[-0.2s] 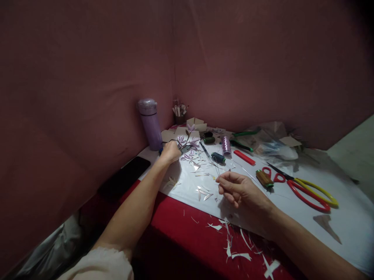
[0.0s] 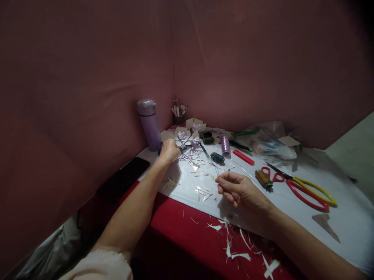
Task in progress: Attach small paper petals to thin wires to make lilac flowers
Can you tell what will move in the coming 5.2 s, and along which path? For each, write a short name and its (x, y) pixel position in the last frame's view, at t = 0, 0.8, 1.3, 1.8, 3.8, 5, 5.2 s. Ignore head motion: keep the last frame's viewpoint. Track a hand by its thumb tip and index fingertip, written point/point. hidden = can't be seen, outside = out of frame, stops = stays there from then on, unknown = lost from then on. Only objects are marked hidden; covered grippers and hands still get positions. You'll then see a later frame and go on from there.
lilac flower sprig: (188, 137) (222, 137) (215, 138) (218, 138) (183, 138) (175, 140) (175, 140)
left hand: (179, 153)/(181, 152) (219, 168)/(216, 169) (222, 170)/(217, 171) (220, 172)/(219, 172) (182, 155)/(184, 154) (219, 160)/(215, 163) (219, 169)/(218, 170)

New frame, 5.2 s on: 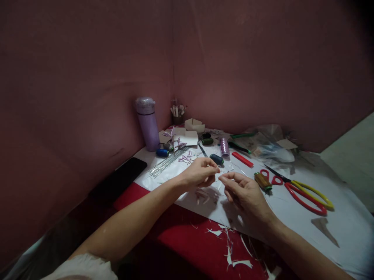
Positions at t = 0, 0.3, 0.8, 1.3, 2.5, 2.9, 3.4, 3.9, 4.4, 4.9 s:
thin wire with lilac thread: (220, 173) (223, 178) (222, 176) (224, 189) (223, 176) (224, 176) (222, 173) stops
left hand: (220, 172)/(219, 172) (223, 181)/(224, 182) (218, 178)/(222, 181) (218, 190)/(223, 194) (216, 176)/(214, 181) (219, 176)/(216, 182) (226, 170)/(225, 172) (220, 168)/(219, 169) (223, 166)/(223, 169) (223, 170)/(223, 168)
right hand: (221, 174)/(222, 183) (224, 174)/(226, 181) (222, 174)/(226, 182) (225, 188)/(231, 192) (224, 176)/(228, 181) (224, 176)/(227, 182) (223, 174)/(224, 180) (223, 171)/(218, 184) (223, 173)/(229, 189) (222, 174)/(225, 190)

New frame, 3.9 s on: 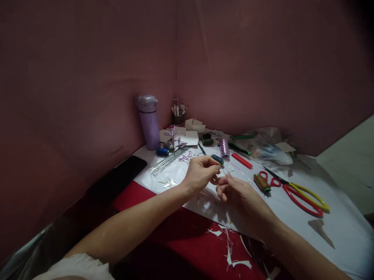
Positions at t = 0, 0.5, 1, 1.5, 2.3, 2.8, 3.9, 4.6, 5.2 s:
thin wire with lilac thread: (222, 172) (226, 172) (225, 173) (226, 173) (228, 174) (224, 174) (223, 174) (218, 173) (207, 165)
left hand: (222, 168)/(221, 169) (226, 167)/(225, 169) (225, 170)/(224, 168) (224, 167)/(226, 168) (228, 165)/(227, 169) (223, 172)/(225, 172) (227, 169)/(222, 171) (222, 162)/(215, 169) (195, 141)/(194, 146)
right hand: (225, 171)/(220, 184) (225, 173)/(230, 189) (224, 174)/(227, 191) (225, 174)/(229, 191) (228, 175)/(227, 192) (225, 180)/(224, 187) (224, 178)/(225, 186) (222, 176)/(220, 182) (217, 176)/(214, 180)

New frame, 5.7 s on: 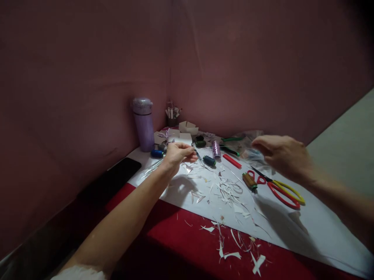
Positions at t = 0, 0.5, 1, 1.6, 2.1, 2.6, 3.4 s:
thin wire with lilac thread: (213, 147) (200, 137) (196, 133) (204, 139) (204, 140) (207, 146) (210, 150)
green and black wire cutters: (230, 145) (230, 145) (230, 140) (248, 171) (237, 178) (237, 174) (237, 173)
left hand: (194, 148)/(192, 149) (187, 147)/(187, 148) (183, 145)/(182, 145) (192, 149)/(193, 150) (194, 148)/(195, 150) (197, 147)/(197, 151) (203, 150)/(202, 155)
right hand: (256, 147)/(252, 149) (228, 149)/(227, 144) (230, 141)/(230, 138) (259, 178)/(244, 169) (238, 185)/(227, 171) (236, 180)/(231, 164) (233, 176)/(228, 166)

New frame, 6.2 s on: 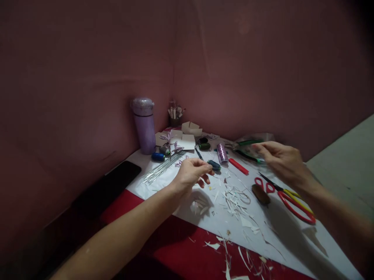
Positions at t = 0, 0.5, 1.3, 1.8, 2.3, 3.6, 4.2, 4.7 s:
thin wire with lilac thread: (219, 161) (237, 195) (237, 189) (235, 197) (233, 200) (237, 203) (234, 205) (234, 205)
small white paper petal: hidden hidden hidden hidden hidden hidden (219, 199) (226, 196)
left hand: (214, 167)/(211, 170) (240, 192)/(236, 196) (239, 191)/(231, 196) (235, 189)/(232, 195) (230, 193)/(228, 199) (198, 201)/(202, 204) (214, 199)/(215, 198) (225, 197)/(225, 190)
right hand: (254, 148)/(249, 150) (236, 200)/(236, 210) (247, 204)/(232, 210) (240, 208)/(230, 206) (239, 211)/(236, 218) (243, 211)/(237, 212) (239, 209)/(235, 212) (238, 208)/(235, 215)

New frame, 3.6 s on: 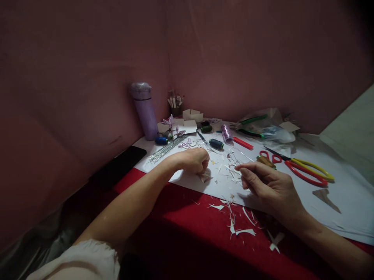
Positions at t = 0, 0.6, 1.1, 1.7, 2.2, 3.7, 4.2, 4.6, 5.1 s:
thin wire with lilac thread: (235, 164) (233, 166) (233, 167) (230, 172) (231, 173) (234, 171) stops
small white paper petal: hidden (219, 164) (224, 159) (229, 166) (229, 173) (233, 169) (232, 169) (234, 167) (235, 168)
left hand: (199, 171)/(204, 173) (214, 165)/(215, 164) (223, 160)/(223, 153) (223, 167)/(226, 165) (224, 172)/(227, 172) (232, 166)/(230, 172) (228, 165)/(227, 169) (229, 163)/(231, 168) (238, 168)/(230, 173)
right hand: (241, 169)/(237, 173) (237, 168)/(235, 174) (236, 168)/(235, 177) (233, 172)/(233, 181) (233, 174)/(232, 181) (235, 170)/(239, 182) (235, 170)/(237, 178) (236, 169)/(241, 181) (236, 170)/(239, 182)

